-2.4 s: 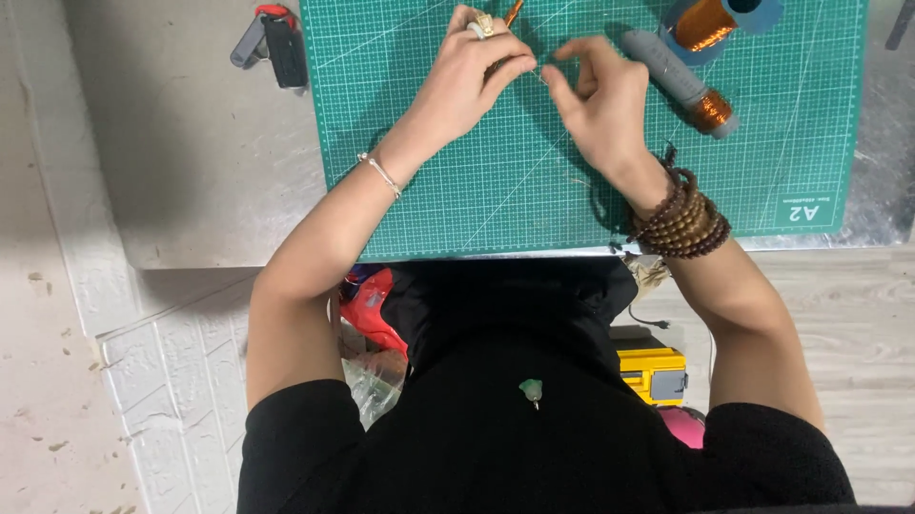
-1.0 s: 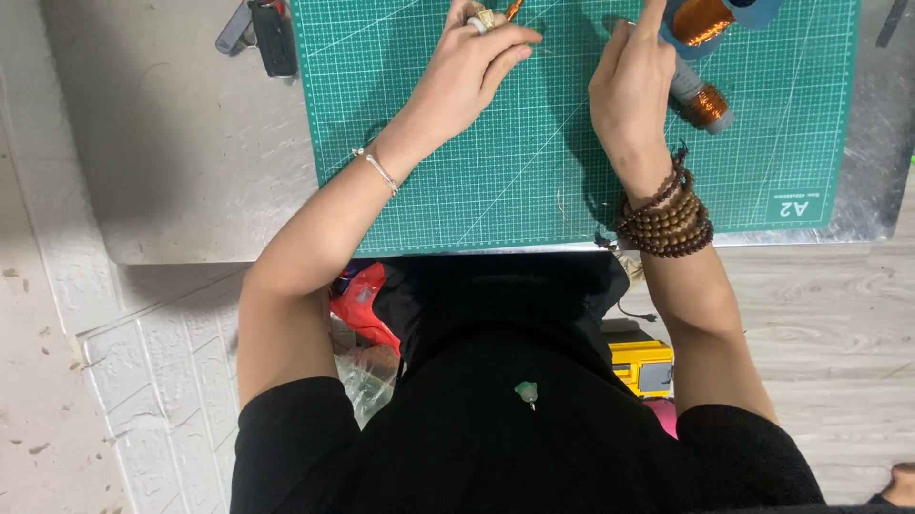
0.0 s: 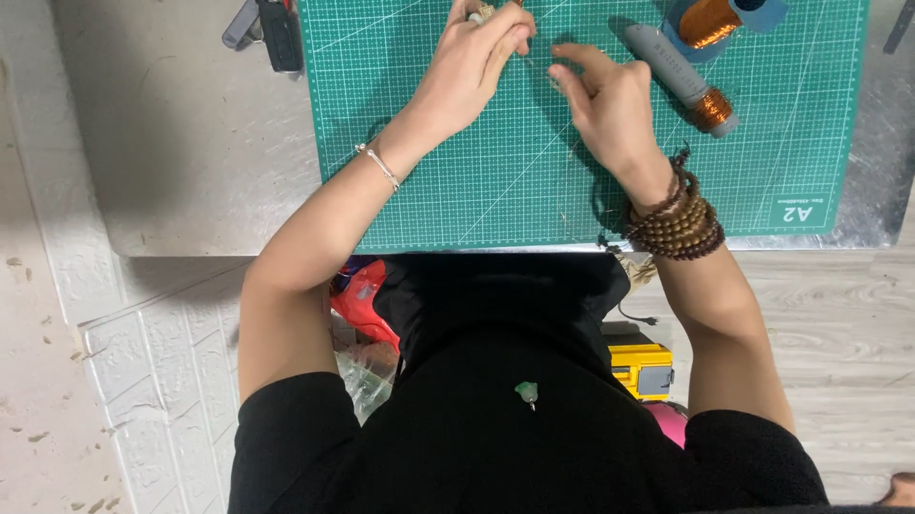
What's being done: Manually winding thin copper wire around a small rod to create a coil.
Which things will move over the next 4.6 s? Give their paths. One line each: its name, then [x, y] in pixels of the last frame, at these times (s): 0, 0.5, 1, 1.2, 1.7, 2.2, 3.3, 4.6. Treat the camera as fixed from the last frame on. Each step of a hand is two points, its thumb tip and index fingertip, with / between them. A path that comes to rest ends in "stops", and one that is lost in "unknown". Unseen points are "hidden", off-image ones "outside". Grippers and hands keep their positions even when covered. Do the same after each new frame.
small rod wound with copper wire: [512, 9] [501, 25] [496, 51] [498, 51] [505, 59] [497, 58] [501, 73] [486, 25]
left hand: [522, 31]/[531, 38] [503, 23]/outside [496, 23]/[509, 20] [493, 20]/[501, 33] [524, 31]/[514, 57] [536, 50]/[525, 67] [478, 3]/[491, 6] [508, 35]/outside
right hand: [550, 68]/[552, 51] [545, 82]/[549, 65] [535, 90]/[528, 63] [532, 97]/[521, 61] [518, 113]/[525, 42] [515, 119]/[531, 28] [509, 131]/[512, 39] [551, 102]/[538, 90]

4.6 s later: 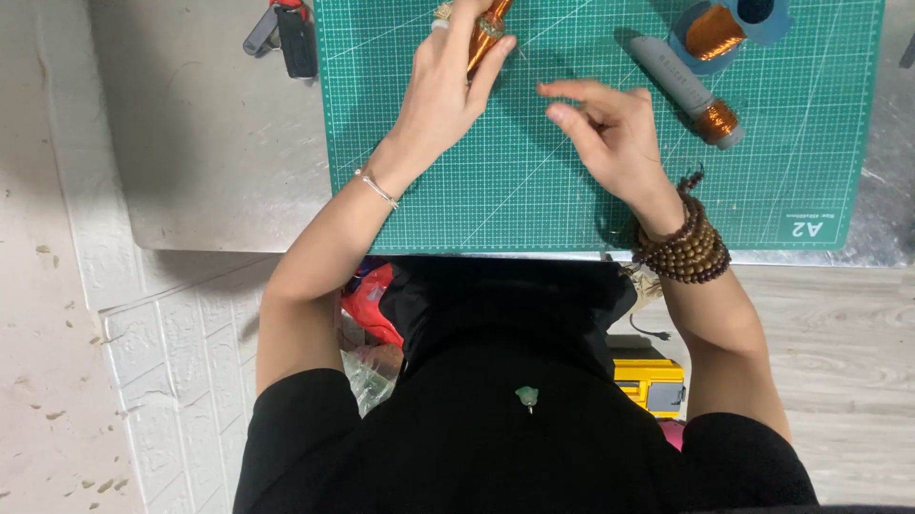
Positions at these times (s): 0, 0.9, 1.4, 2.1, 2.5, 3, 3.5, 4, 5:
small rod wound with copper wire: [488, 30] [492, 48] [492, 43] [484, 44] [415, 18] [399, 20] [383, 22] [367, 24] [415, 57]
thin copper wire strand: [526, 63] [494, 114] [500, 106] [537, 82] [471, 10] hidden hidden hidden hidden
left hand: [509, 40]/outside [512, 55]/[491, 8] [515, 59]/[494, 30] [510, 56]/[507, 25] [441, 1]/outside outside/[282, 11] outside outside/[386, 4] [415, 3]/[438, 32]
right hand: [551, 106]/[539, 94] [511, 149]/[500, 132] [520, 149]/[506, 130] [561, 97]/[554, 91] [741, 38]/[669, 27] [911, 61]/[862, 64] [894, 102]/[851, 91] [663, 119]/[628, 135] [578, 151]/[601, 171]

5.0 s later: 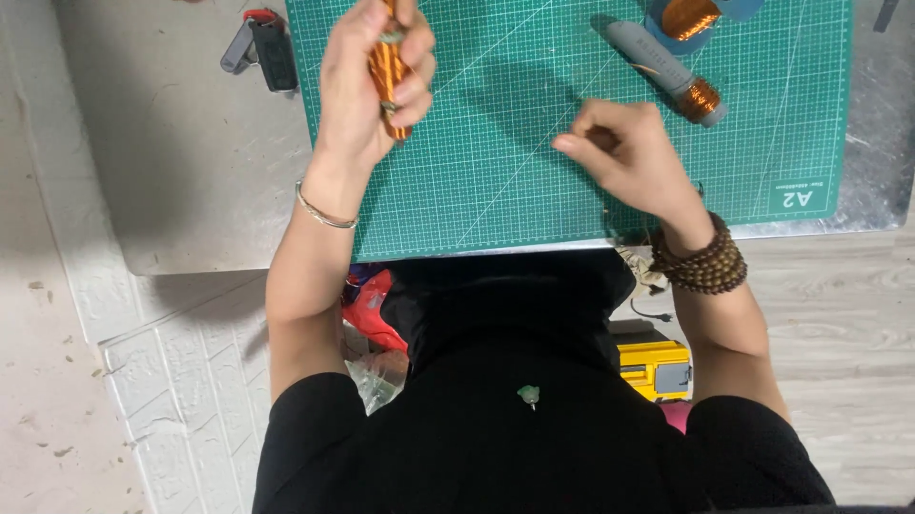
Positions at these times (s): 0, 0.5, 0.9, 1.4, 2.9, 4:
small rod wound with copper wire: [387, 60] [343, 35] [412, 47] [505, 103] [456, 97] [485, 132]
thin copper wire strand: hidden [617, 137] [543, 47] [570, 11] [476, 1] [538, 193]
left hand: [382, 6]/[408, 33] outside/[352, 9] [418, 21]/[431, 41] [522, 108]/[524, 121] [466, 89]/[484, 108] [504, 145]/[500, 160]
right hand: [559, 141]/[584, 159] [681, 106]/[642, 135] [661, 53]/[631, 88] outside [539, 128]/[557, 45] [557, 75]/[546, 76]

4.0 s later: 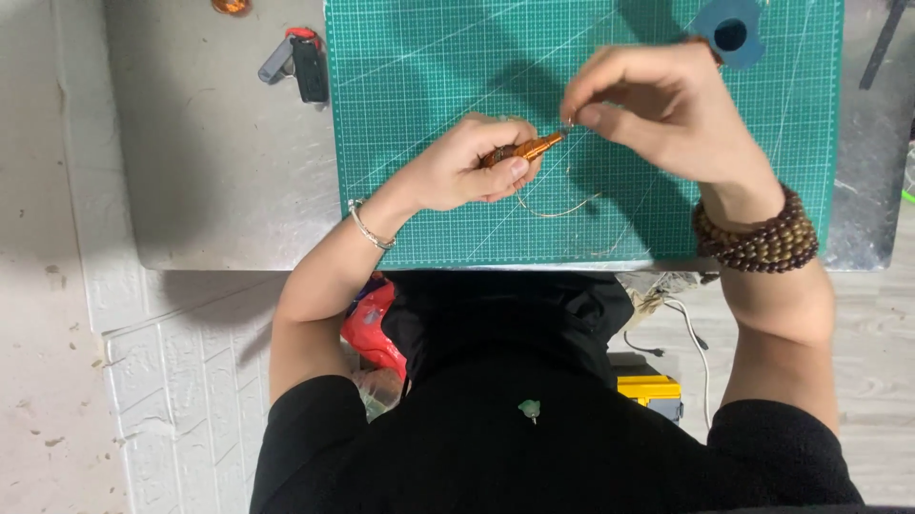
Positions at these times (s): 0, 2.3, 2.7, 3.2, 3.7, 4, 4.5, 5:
small rod wound with copper wire: [512, 153] [474, 109] [528, 126] [504, 129] [501, 123] [508, 126] [512, 128] [499, 140]
thin copper wire strand: [558, 211] hidden hidden [539, 147] [544, 135] [548, 128] [553, 146] [550, 313]
left hand: [530, 165]/[523, 180] [498, 109]/[485, 122] [546, 129]/[545, 146] [511, 114]/[534, 132] [522, 121]/[533, 138] [526, 130]/[534, 145] [531, 133]/[535, 151] [516, 129]/[518, 156]
right hand: [581, 106]/[571, 106] [872, 133]/[862, 94] [593, 107]/[603, 124] [563, 135]/[569, 140] [592, 108]/[579, 68] [552, 131]/[547, 127] [555, 140]/[580, 162] [643, 81]/[636, 152]

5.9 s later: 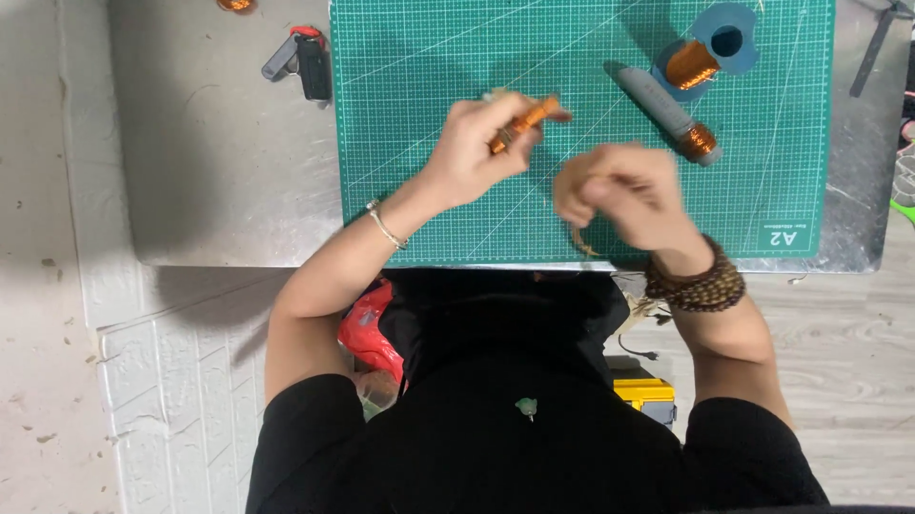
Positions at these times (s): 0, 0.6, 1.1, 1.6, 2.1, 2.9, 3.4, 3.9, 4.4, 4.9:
small rod wound with copper wire: [515, 128] [498, 119] [511, 140] [518, 155] [517, 156] [472, 100] [485, 113] [488, 115] [485, 99] [496, 107]
thin copper wire strand: [583, 243] [574, 183] [566, 134] [586, 140] [611, 145] hidden hidden hidden hidden hidden
left hand: [539, 132]/[558, 119] [523, 121]/[507, 133] [531, 150]/[527, 154] [538, 168]/[526, 166] [539, 167]/[521, 170] [489, 92]/[493, 115] [506, 103]/[508, 126] [513, 106]/[512, 127] [507, 97]/[508, 120] [520, 111]/[510, 131]
right hand: [585, 183]/[587, 210] [732, 54]/[712, 35] [570, 153]/[564, 142] [600, 138]/[601, 152] [657, 150]/[655, 157] [565, 215]/[554, 165] [613, 107]/[578, 104] [694, 89]/[665, 97] [684, 211]/[627, 183] [538, 118]/[547, 132]

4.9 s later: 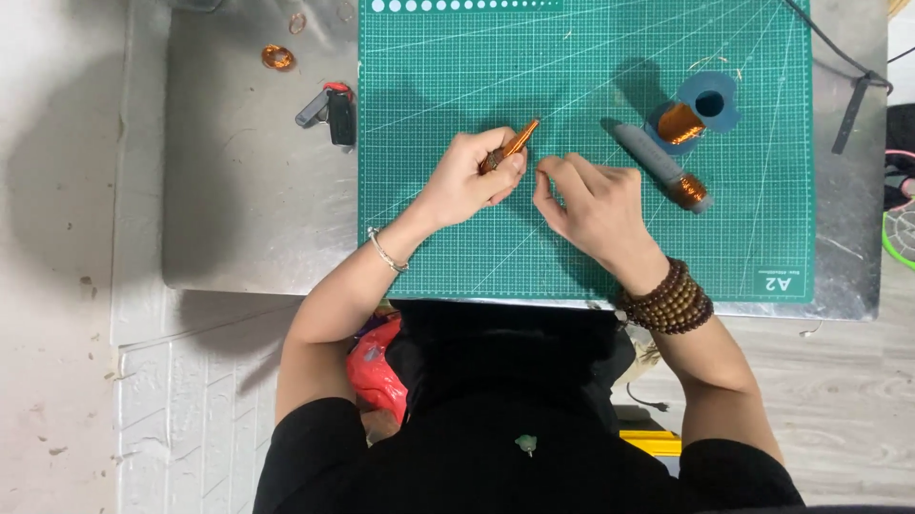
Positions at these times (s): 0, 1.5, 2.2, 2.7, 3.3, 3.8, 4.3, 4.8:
small rod wound with copper wire: [503, 154] [495, 148] [498, 147] [467, 135] [483, 128] [485, 129] [481, 132] [490, 149]
thin copper wire strand: hidden hidden hidden hidden hidden [529, 151] [522, 140] [528, 126]
left hand: [525, 158]/[516, 176] [516, 151]/[507, 170] [518, 148]/[513, 169] [483, 118]/[489, 136] [505, 127]/[508, 142] [508, 126]/[507, 141] [509, 131]/[503, 136] [505, 122]/[518, 114]
right hand: [541, 165]/[548, 177] [729, 134]/[727, 138] [576, 143]/[552, 142] [858, 147]/[831, 145] [741, 164]/[718, 168] [556, 134]/[538, 142] [579, 131]/[559, 130] [594, 118]/[571, 116]

